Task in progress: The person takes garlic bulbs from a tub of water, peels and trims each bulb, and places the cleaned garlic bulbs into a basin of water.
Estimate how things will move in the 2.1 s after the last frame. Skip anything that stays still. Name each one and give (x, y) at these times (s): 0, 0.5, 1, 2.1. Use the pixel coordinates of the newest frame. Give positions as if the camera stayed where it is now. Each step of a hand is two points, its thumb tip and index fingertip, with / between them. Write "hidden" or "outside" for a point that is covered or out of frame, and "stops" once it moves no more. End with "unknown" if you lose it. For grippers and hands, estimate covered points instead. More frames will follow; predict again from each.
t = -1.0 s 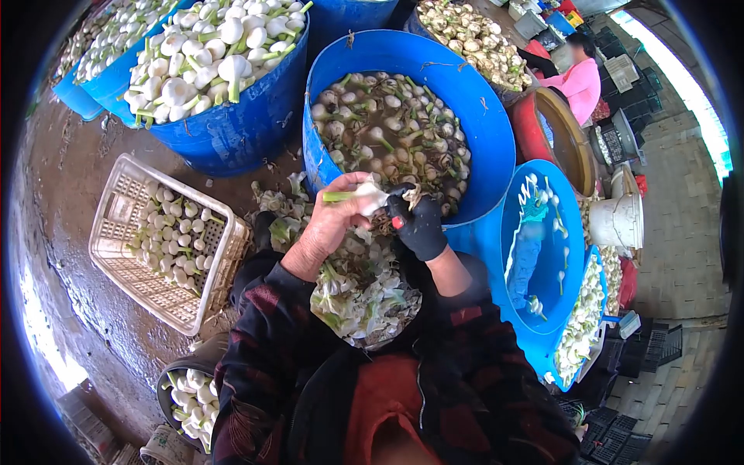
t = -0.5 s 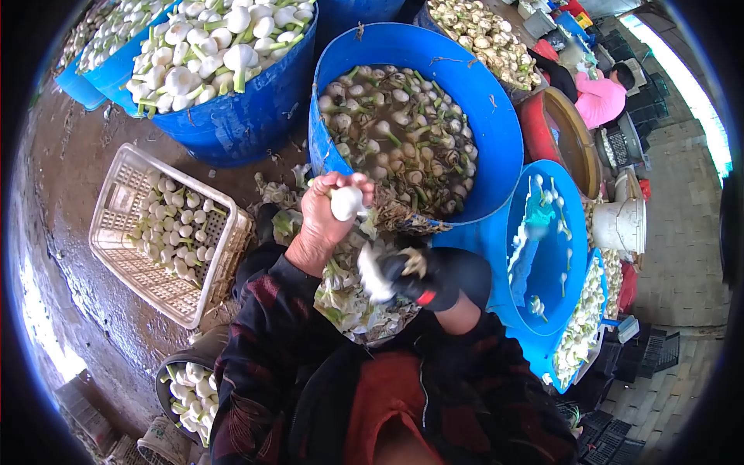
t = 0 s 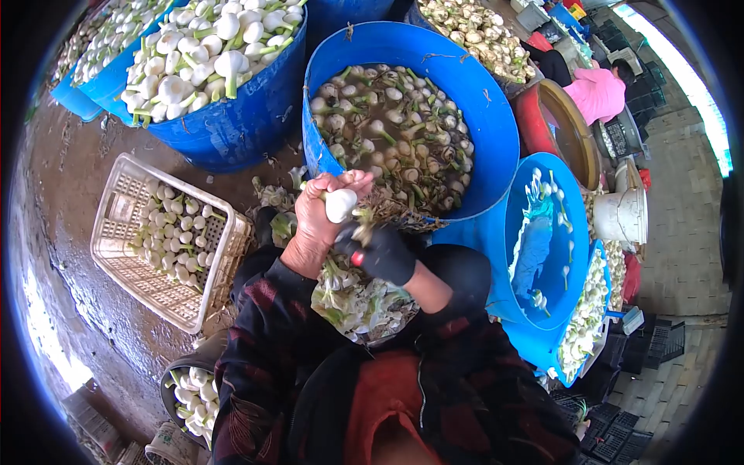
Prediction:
small trimming knife: (364, 227) (372, 175) hidden hidden
left hand: (324, 180)/(331, 190) (205, 176)/(233, 165) (309, 136)/(317, 149) (335, 143)/(340, 148)
right hand: (339, 250)/(343, 243) (352, 191)/(351, 185) (344, 133)/(354, 129) (343, 124)/(351, 123)

